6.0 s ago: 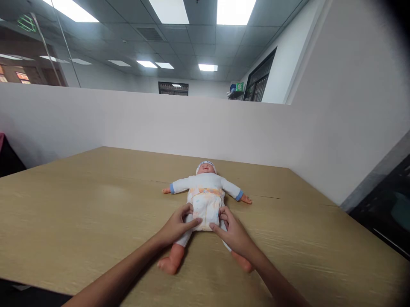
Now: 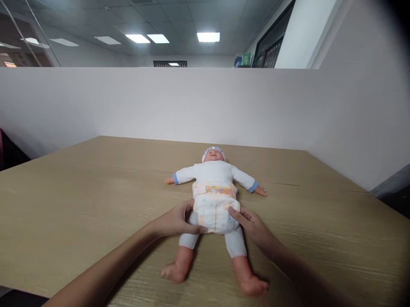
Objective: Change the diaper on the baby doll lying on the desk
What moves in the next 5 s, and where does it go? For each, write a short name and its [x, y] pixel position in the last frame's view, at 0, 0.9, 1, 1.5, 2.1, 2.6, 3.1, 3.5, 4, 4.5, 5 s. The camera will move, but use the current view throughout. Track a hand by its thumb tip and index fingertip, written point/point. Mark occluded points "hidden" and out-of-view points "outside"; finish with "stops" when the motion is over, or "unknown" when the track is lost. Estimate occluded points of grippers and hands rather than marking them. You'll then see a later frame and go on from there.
left hand: [207, 231]/[216, 208] [203, 196]/[211, 205] [203, 197]/[209, 208] [206, 199]/[209, 212] [210, 202]/[207, 212] [210, 204]/[211, 212] [208, 207]/[211, 209] [210, 226]/[215, 215] [210, 240]/[213, 214] [201, 241]/[208, 216] [198, 234]/[207, 221]
right hand: [228, 207]/[223, 215] [228, 209]/[221, 207] [228, 208]/[221, 205] [227, 206]/[220, 205] [225, 204]/[219, 204] [225, 206]/[219, 209] [227, 210]/[220, 209] [227, 224]/[220, 215] [216, 236]/[218, 215] [218, 236]/[216, 216] [222, 237]/[218, 223]

